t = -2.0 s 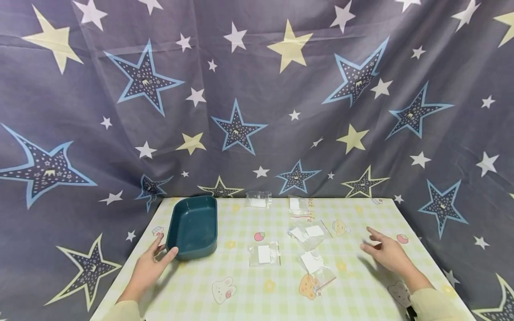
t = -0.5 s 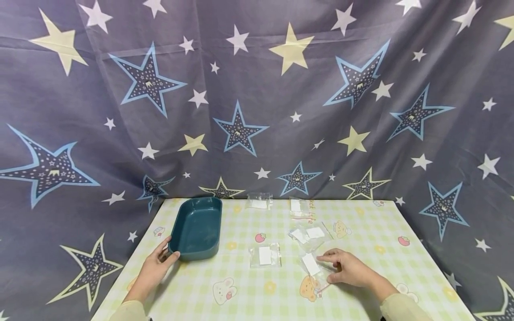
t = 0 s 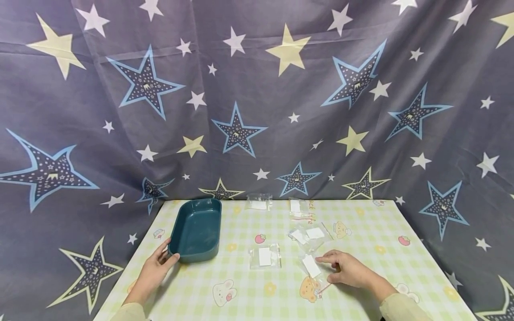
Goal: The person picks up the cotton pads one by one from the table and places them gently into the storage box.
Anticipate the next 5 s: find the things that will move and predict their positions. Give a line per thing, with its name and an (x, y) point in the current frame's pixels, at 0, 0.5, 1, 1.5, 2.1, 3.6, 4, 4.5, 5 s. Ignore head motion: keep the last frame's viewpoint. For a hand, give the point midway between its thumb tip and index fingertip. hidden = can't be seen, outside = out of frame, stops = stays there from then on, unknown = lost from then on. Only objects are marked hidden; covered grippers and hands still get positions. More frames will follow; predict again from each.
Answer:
cotton pad in clear bag: (314, 268) (314, 270) (316, 270) (315, 271) (315, 268) (297, 246) (285, 242) (275, 238) (264, 235)
right hand: (313, 267) (313, 269) (314, 270) (314, 270) (312, 266) (296, 242) (285, 238) (275, 233) (264, 231)

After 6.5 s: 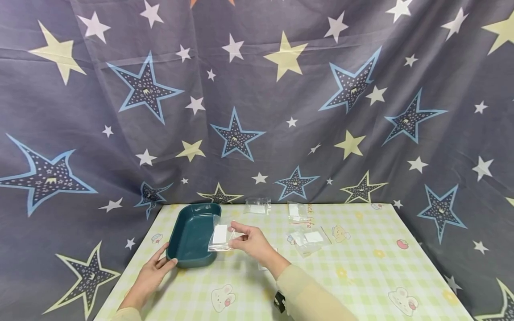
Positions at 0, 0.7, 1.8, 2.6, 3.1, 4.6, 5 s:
cotton pad in clear bag: (221, 235) (209, 239) (205, 241) (201, 249) stops
right hand: (223, 232) (211, 235) (206, 239) (197, 251) (199, 251) (226, 244) (234, 242)

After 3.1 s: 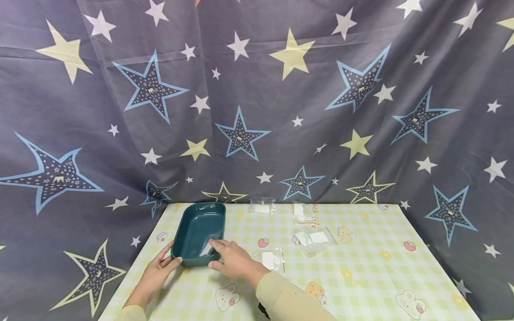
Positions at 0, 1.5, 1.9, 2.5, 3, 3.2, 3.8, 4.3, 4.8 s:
right hand: (204, 250) (231, 243) (238, 241) (263, 243) (270, 254) (271, 256) (270, 257) stops

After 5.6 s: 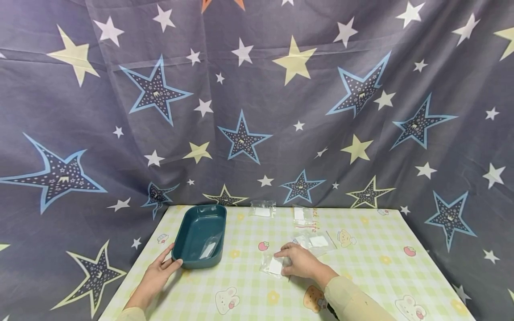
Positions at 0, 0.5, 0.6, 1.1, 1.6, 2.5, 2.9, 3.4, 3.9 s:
cotton pad in clear bag: (275, 266) (275, 266) (275, 266) (273, 264) (273, 262) (267, 246) (258, 243) (243, 239) (225, 235)
right hand: (271, 264) (271, 264) (271, 264) (270, 261) (272, 254) (267, 242) (258, 239) (244, 237) (227, 235)

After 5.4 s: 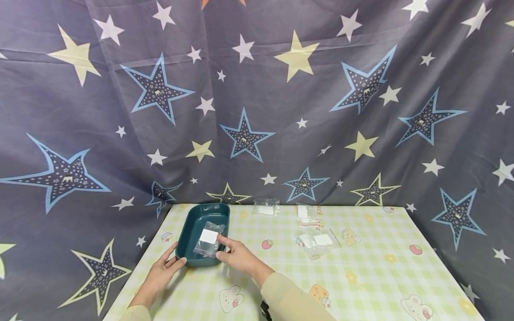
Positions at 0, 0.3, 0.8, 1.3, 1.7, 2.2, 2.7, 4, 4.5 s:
right hand: (211, 243) (211, 241) (208, 243) (215, 243) (230, 239) (252, 235) (278, 230) (328, 228) (324, 232)

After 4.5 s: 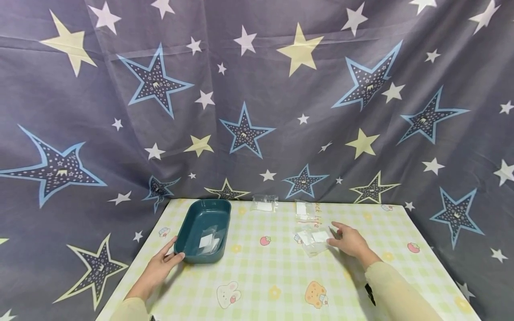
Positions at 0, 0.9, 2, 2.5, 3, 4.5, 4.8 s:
cotton pad in clear bag: (320, 236) (321, 238) (324, 238) (324, 238) (323, 239) (318, 236) (309, 232)
right hand: (323, 230) (322, 233) (324, 233) (324, 238) (325, 241) (319, 230) (312, 225)

